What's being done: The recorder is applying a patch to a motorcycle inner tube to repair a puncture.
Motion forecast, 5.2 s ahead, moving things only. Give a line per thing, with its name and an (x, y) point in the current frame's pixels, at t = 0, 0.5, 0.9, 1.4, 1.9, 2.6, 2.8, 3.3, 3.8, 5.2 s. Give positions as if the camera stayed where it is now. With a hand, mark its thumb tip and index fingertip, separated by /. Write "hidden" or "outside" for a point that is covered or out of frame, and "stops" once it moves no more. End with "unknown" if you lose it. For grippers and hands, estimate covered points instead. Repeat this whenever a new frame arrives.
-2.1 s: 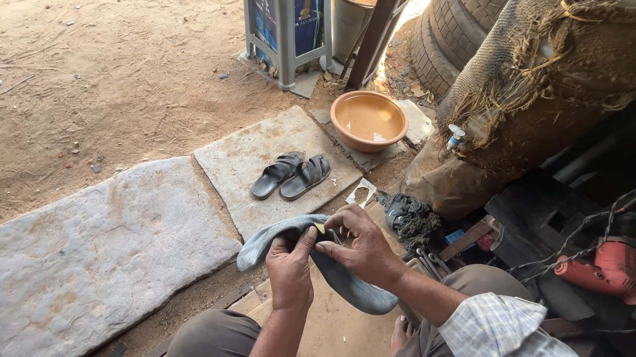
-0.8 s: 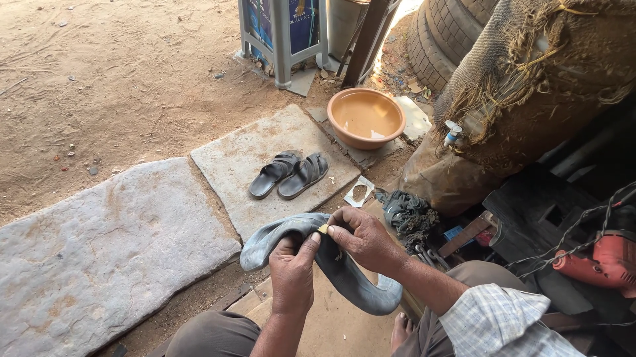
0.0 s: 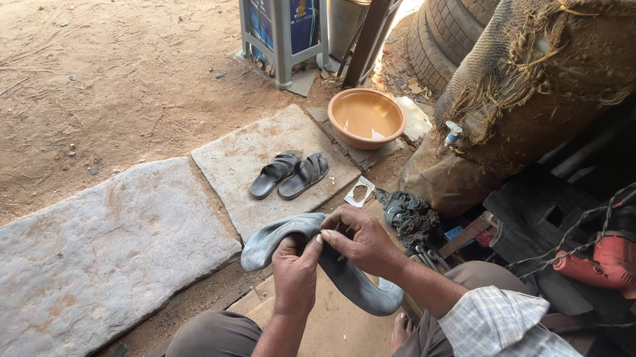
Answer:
grey rubber inner tube: (334, 268) (334, 268) (335, 266) (326, 271) (315, 271) (321, 271) (325, 270) (324, 271) (325, 273) (319, 268)
small yellowish patch scrap: (325, 228) (326, 227) (351, 200) hidden hidden hidden hidden hidden hidden hidden
left hand: (318, 236)/(319, 230) (318, 237)/(317, 228) (315, 237)/(313, 227) (308, 229)/(316, 232) (306, 232)/(287, 215) (314, 235)/(310, 235) (318, 235)/(311, 234) (321, 241)/(312, 234) (320, 239)/(312, 236) (296, 228)/(304, 226)
right hand: (325, 236)/(325, 228) (330, 226)/(328, 229) (354, 201)/(351, 180) (321, 253)/(314, 231) (320, 245)/(318, 236) (323, 241)/(319, 234) (325, 240)/(321, 236) (327, 235)/(322, 235) (330, 238)/(328, 228) (329, 221)/(325, 235)

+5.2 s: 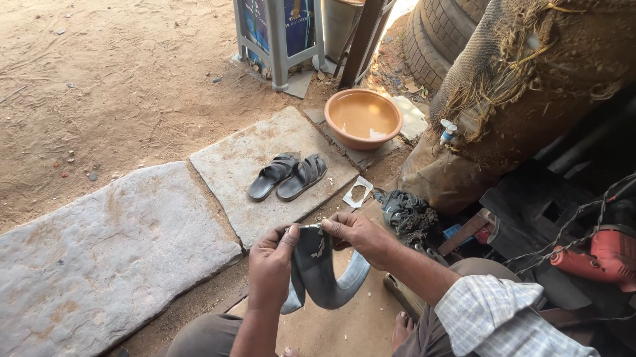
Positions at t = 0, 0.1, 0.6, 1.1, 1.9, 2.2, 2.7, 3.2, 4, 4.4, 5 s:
grey rubber inner tube: (317, 268) (319, 266) (334, 259) (312, 266) (332, 268) (331, 269) (330, 266) (330, 268) (322, 266) stops
left hand: (293, 229)/(301, 227) (294, 226)/(301, 225) (284, 228)/(312, 245) (286, 236)/(286, 223) (311, 242)/(305, 229) (308, 242)/(314, 236) (306, 238)/(305, 224) (305, 237)/(299, 225) (308, 238)/(302, 225) (308, 238)/(303, 229) (317, 240)/(313, 233)
right hand: (325, 221)/(322, 235) (327, 220)/(326, 232) (332, 216)/(333, 224) (323, 231)/(325, 225) (321, 241)/(323, 238) (321, 241)/(322, 239) (319, 243)/(318, 237) (318, 241)/(319, 231) (326, 239)/(321, 236) (324, 245)/(316, 231) (325, 242)/(325, 243)

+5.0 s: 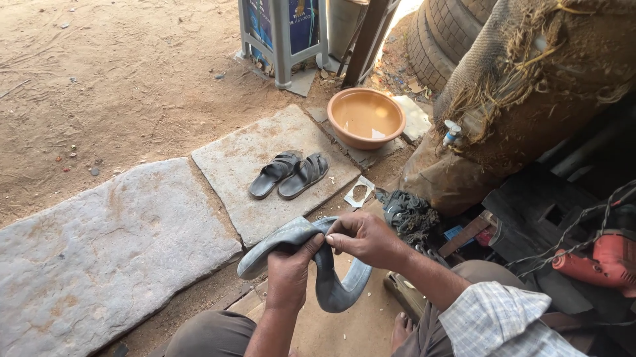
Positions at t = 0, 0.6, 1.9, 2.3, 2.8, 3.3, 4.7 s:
left hand: (320, 239)/(316, 232) (307, 235)/(310, 228) (310, 238)/(301, 225) (315, 237)/(308, 223) (318, 239)/(312, 235) (325, 244)/(318, 240) (286, 228)/(289, 225)
right hand: (328, 241)/(328, 242) (329, 240)/(317, 222) (320, 239)/(314, 227) (323, 239)/(314, 228) (329, 237)/(326, 229) (336, 239)/(339, 235) (323, 234)/(316, 239)

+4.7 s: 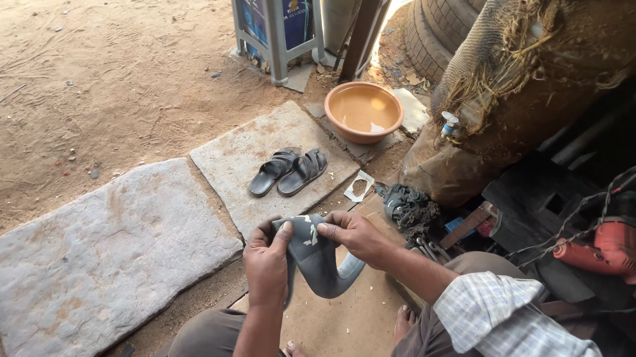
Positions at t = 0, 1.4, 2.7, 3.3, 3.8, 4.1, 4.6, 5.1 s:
grey rubber inner tube: (316, 262) (320, 262) (326, 263) (322, 263) (327, 263) stops
left hand: (284, 224)/(287, 221) (308, 234)/(304, 214) (312, 232)/(310, 231) (307, 235)/(307, 230) (314, 232)/(309, 231) (315, 235)/(311, 231) (313, 235)/(309, 230) (320, 239)/(317, 234)
right hand: (321, 230)/(315, 235) (319, 234)/(313, 224) (320, 237)/(318, 236) (318, 238)/(315, 232) (322, 234)/(318, 233) (321, 235)/(319, 232) (319, 237)/(317, 229) (328, 234)/(329, 230)

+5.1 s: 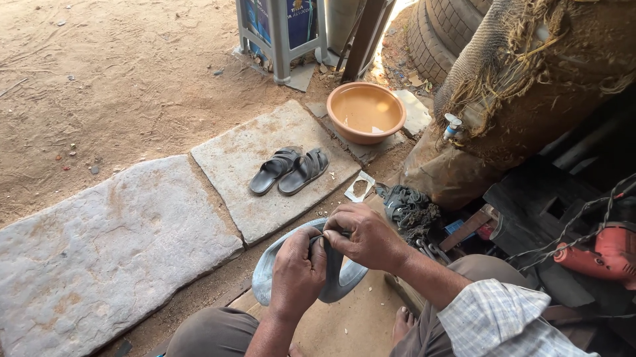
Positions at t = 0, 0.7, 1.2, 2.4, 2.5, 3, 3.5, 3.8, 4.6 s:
left hand: (322, 242)/(319, 236) (323, 243)/(319, 239) (327, 245)/(324, 236) (317, 240)/(312, 219) (316, 239)/(310, 216) (320, 243)/(310, 212) (317, 240)/(307, 210) (301, 235)/(301, 216) (314, 236)/(310, 229)
right hand: (329, 237)/(331, 233) (331, 243)/(331, 236) (333, 247)/(334, 235) (341, 232)/(334, 228) (343, 232)/(337, 230) (332, 244)/(334, 239) (343, 218)/(347, 218) (322, 239)/(315, 220) (320, 238)/(318, 231)

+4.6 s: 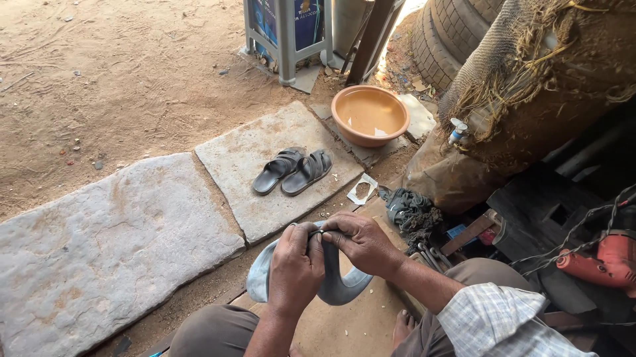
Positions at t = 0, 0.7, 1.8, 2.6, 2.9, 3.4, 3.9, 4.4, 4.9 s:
left hand: (319, 236)/(315, 229) (324, 240)/(320, 233) (323, 240)/(319, 224) (323, 240)/(321, 224) (314, 235)/(303, 211) (311, 234)/(298, 212) (316, 240)/(311, 228) (322, 239)/(319, 232) (322, 240)/(318, 231)
right hand: (325, 238)/(322, 231) (331, 239)/(329, 229) (333, 240)/(332, 229) (335, 233)/(336, 223) (336, 224)/(343, 226) (334, 229)/(327, 228) (332, 237)/(331, 232) (329, 240)/(324, 228) (331, 240)/(329, 231)

